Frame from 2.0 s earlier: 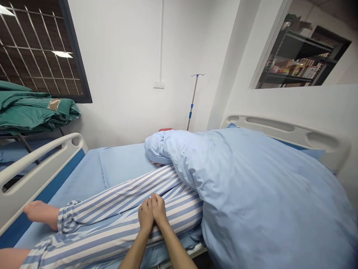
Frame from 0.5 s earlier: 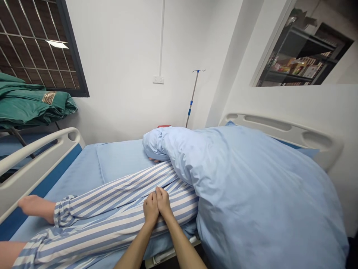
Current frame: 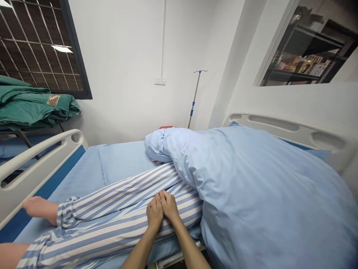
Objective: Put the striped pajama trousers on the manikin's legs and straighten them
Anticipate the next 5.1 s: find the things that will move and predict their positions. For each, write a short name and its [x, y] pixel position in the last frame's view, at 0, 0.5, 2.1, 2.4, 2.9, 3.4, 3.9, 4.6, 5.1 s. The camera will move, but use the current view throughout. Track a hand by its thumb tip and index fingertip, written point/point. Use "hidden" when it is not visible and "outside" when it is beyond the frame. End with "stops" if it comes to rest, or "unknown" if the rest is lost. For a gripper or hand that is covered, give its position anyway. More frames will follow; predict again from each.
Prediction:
blue and white striped pajama trousers: [125, 215] [125, 216] [127, 216] [128, 214] [125, 211] [125, 212] [126, 214] [124, 216] [133, 214]
right hand: [160, 190]/[159, 199] [165, 187]/[165, 196] [174, 185]/[174, 193] [179, 183]/[180, 194] [175, 182]/[175, 191] [177, 184]/[178, 193] [181, 183]/[180, 190] [177, 182]/[180, 190] [182, 185]/[183, 193]

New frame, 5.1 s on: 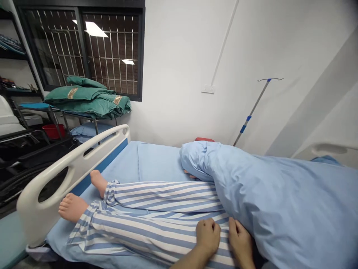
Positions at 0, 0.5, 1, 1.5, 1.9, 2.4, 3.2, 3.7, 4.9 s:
blue and white striped pajama trousers: [162, 221] [162, 219] [157, 219] [149, 219] [151, 220] [146, 217] [152, 219] stops
left hand: [211, 223]/[216, 230] [117, 196]/[116, 205] [111, 207]/[112, 213] [108, 208]/[113, 209] [110, 205]/[113, 209] [112, 194]/[111, 204] [115, 209]/[120, 208] unknown
right hand: [229, 220]/[228, 229] [225, 220]/[225, 228] [193, 216]/[193, 224] [106, 198]/[107, 209] [110, 201]/[109, 211] [114, 199]/[112, 209] [117, 200]/[118, 210] [120, 201]/[118, 210] [125, 199]/[124, 209]

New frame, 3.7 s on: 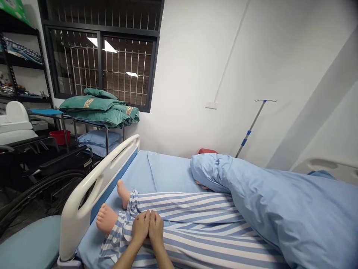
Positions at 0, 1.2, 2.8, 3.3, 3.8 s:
right hand: [151, 211]/[149, 220] [156, 209]/[156, 220] [162, 212]/[160, 222] [169, 209]/[164, 218] [168, 206]/[168, 217]

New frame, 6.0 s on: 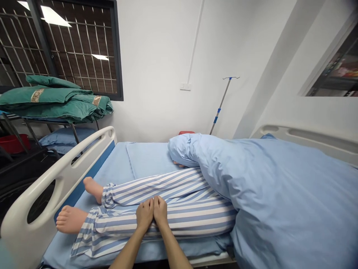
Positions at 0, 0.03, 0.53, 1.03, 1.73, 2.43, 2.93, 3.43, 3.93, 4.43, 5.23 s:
left hand: [152, 201]/[152, 204] [152, 201]/[152, 204] [157, 198]/[159, 203] [156, 199]/[157, 203] [158, 199]/[159, 205] [163, 199]/[165, 204] [167, 200]/[168, 207] [170, 192]/[172, 200] [173, 197]/[175, 203] [174, 197]/[175, 203] [179, 190]/[182, 199]
right hand: [156, 196]/[155, 204] [156, 196]/[155, 204] [160, 194]/[158, 202] [160, 193]/[160, 201] [164, 193]/[163, 202] [168, 192]/[167, 200] [173, 194]/[173, 204] [176, 194]/[176, 203] [177, 195]/[176, 203] [179, 189]/[179, 199] [184, 191]/[181, 200]

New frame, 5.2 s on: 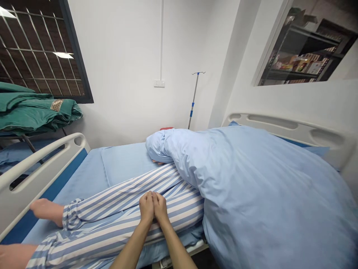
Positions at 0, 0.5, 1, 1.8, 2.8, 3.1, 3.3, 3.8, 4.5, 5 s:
left hand: [149, 192]/[153, 201] [151, 199]/[155, 205] [154, 199]/[156, 206] [158, 194]/[162, 200] [162, 195]/[164, 203] [167, 188]/[170, 196] [170, 186]/[172, 196] [167, 195]/[169, 195] [169, 194]/[172, 200] [171, 181]/[176, 191]
right hand: [154, 192]/[152, 202] [154, 191]/[155, 201] [156, 194]/[156, 204] [160, 191]/[160, 200] [166, 190]/[165, 199] [170, 187]/[169, 195] [172, 186]/[170, 193] [170, 188]/[170, 197] [173, 188]/[174, 197] [176, 186]/[175, 194]

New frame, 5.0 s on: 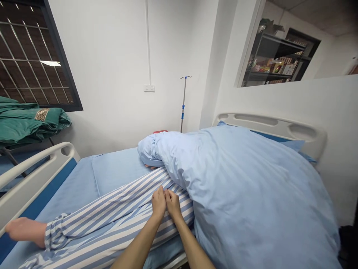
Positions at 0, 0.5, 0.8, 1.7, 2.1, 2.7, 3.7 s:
left hand: [160, 186]/[166, 196] [166, 199]/[167, 195] [166, 198]/[169, 199] [169, 180]/[173, 189] [173, 192]/[175, 195] [174, 193]/[177, 198] [66, 248]/[71, 250]
right hand: [166, 190]/[166, 199] [168, 190]/[168, 198] [165, 189]/[168, 198] [174, 185]/[174, 192] [175, 186]/[176, 193] [176, 185]/[178, 192] [172, 193]/[176, 198]

